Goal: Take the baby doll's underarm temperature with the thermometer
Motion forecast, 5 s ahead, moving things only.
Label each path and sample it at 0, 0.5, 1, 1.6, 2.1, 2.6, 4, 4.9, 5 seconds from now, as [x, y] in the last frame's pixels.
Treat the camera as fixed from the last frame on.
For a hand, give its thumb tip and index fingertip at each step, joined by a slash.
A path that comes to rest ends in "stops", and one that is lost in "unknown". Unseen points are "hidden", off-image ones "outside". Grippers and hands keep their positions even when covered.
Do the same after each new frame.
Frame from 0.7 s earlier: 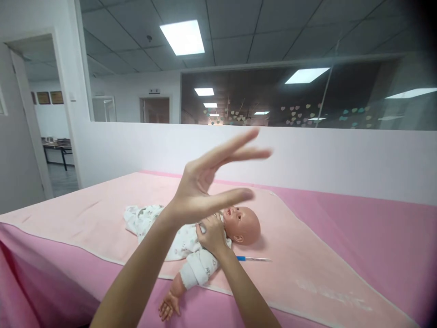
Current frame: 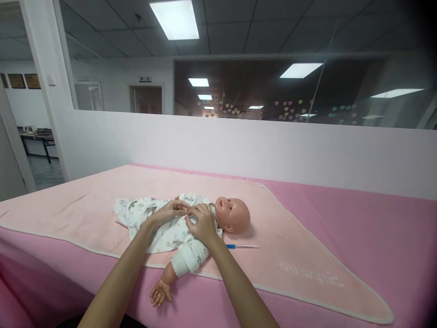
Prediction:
left hand: [188, 213]/[192, 209] [187, 209]/[188, 209] [187, 209]/[188, 208] [186, 212]/[187, 206] [187, 213]/[186, 210] [164, 213]/[168, 216] [172, 214]/[175, 217] stops
right hand: [188, 216]/[187, 216] [187, 214]/[187, 214] [187, 214]/[189, 213] [188, 213]/[186, 213] [188, 213]/[190, 213] [191, 212]/[192, 215] [172, 218]/[174, 216] stops

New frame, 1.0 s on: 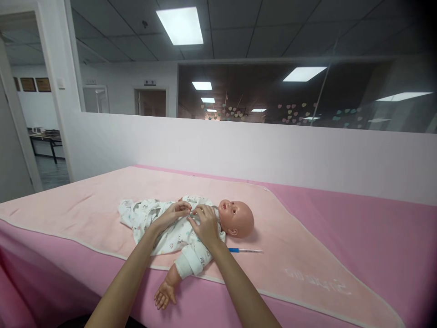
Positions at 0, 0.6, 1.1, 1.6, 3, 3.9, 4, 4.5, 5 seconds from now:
left hand: [191, 211]/[192, 210] [190, 214]/[191, 208] [191, 215]/[190, 212] [168, 214]/[171, 217] [175, 216]/[179, 219] [174, 214]/[178, 217] [175, 215]/[178, 216] [173, 219]/[174, 218] [170, 216]/[172, 213]
right hand: [191, 216]/[193, 215] [192, 215]/[190, 215] [191, 215]/[194, 216] [195, 214]/[195, 217] [176, 220]/[178, 218] [177, 219]/[178, 218] [177, 219]/[177, 219] [176, 221]/[179, 221] [186, 221]/[181, 220]

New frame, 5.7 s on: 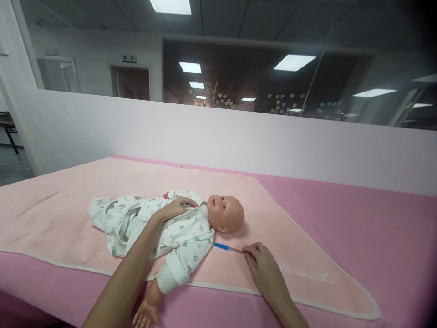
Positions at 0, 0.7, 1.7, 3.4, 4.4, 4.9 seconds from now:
left hand: [195, 211]/[199, 209] [185, 190]/[188, 195] [182, 200]/[184, 200] [184, 189]/[182, 196] [181, 189]/[179, 196] [181, 190]/[177, 196]
right hand: [247, 252]/[241, 252] [202, 196]/[199, 199] [194, 201]/[192, 202] unknown

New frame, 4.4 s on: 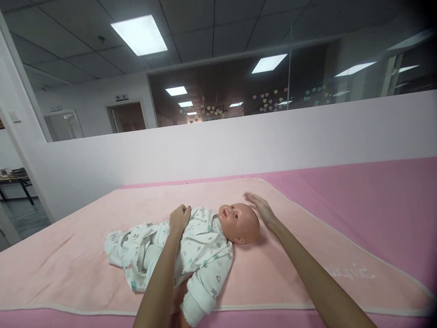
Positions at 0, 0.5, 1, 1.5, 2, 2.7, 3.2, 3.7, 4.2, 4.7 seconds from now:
glass thermometer with blue cap: hidden hidden hidden hidden hidden hidden hidden [212, 205] [208, 213] [230, 226]
left hand: [189, 206]/[188, 214] [188, 207]/[186, 214] [189, 208]/[187, 214] [188, 207]/[187, 214] [188, 207]/[187, 213] [205, 228]/[206, 213] [191, 206]/[192, 201] [203, 215]/[205, 214] [204, 219]/[205, 218] [204, 221]/[205, 217]
right hand: [249, 196]/[245, 192] [249, 195]/[243, 196] [250, 196]/[247, 193] [247, 196]/[240, 199] [245, 198]/[239, 201] [242, 201]/[238, 208] [204, 213]/[206, 218] [236, 202]/[232, 211] [241, 210]/[235, 213] [258, 225]/[251, 219]

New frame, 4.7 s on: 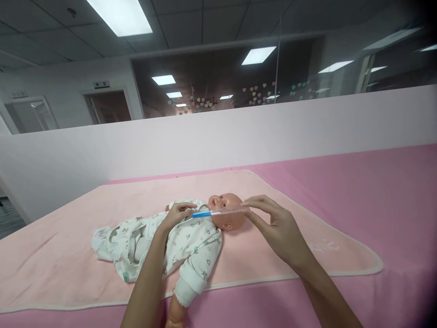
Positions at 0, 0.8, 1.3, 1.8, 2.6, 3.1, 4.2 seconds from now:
glass thermometer with blue cap: [220, 212] [241, 239] stops
right hand: [245, 210]/[239, 206] [267, 238]/[262, 245] [194, 216]/[189, 215] [194, 211]/[189, 209] [197, 209]/[196, 202] [197, 209]/[194, 205] [194, 217]/[189, 207]

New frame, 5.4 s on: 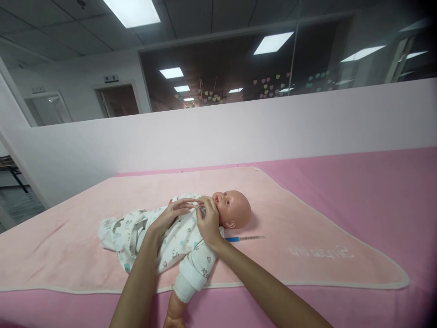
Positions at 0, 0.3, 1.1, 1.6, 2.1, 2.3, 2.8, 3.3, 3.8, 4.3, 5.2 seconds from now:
left hand: [190, 210]/[195, 200] [182, 224]/[185, 210] [184, 222]/[186, 213] [182, 222]/[187, 214] [183, 222]/[181, 209] [181, 223]/[180, 208] [180, 219]/[181, 217] [174, 231]/[175, 222] [164, 235]/[168, 224] [163, 230]/[166, 226] [163, 229]/[166, 223]
right hand: [200, 207]/[195, 201] [186, 220]/[177, 220] [187, 217]/[185, 219] [187, 217]/[184, 219] [186, 215]/[183, 217] [185, 216]/[183, 218] [187, 214]/[184, 215] [188, 215]/[181, 214] [170, 229]/[166, 224] [171, 221]/[168, 223] [171, 220]/[167, 220]

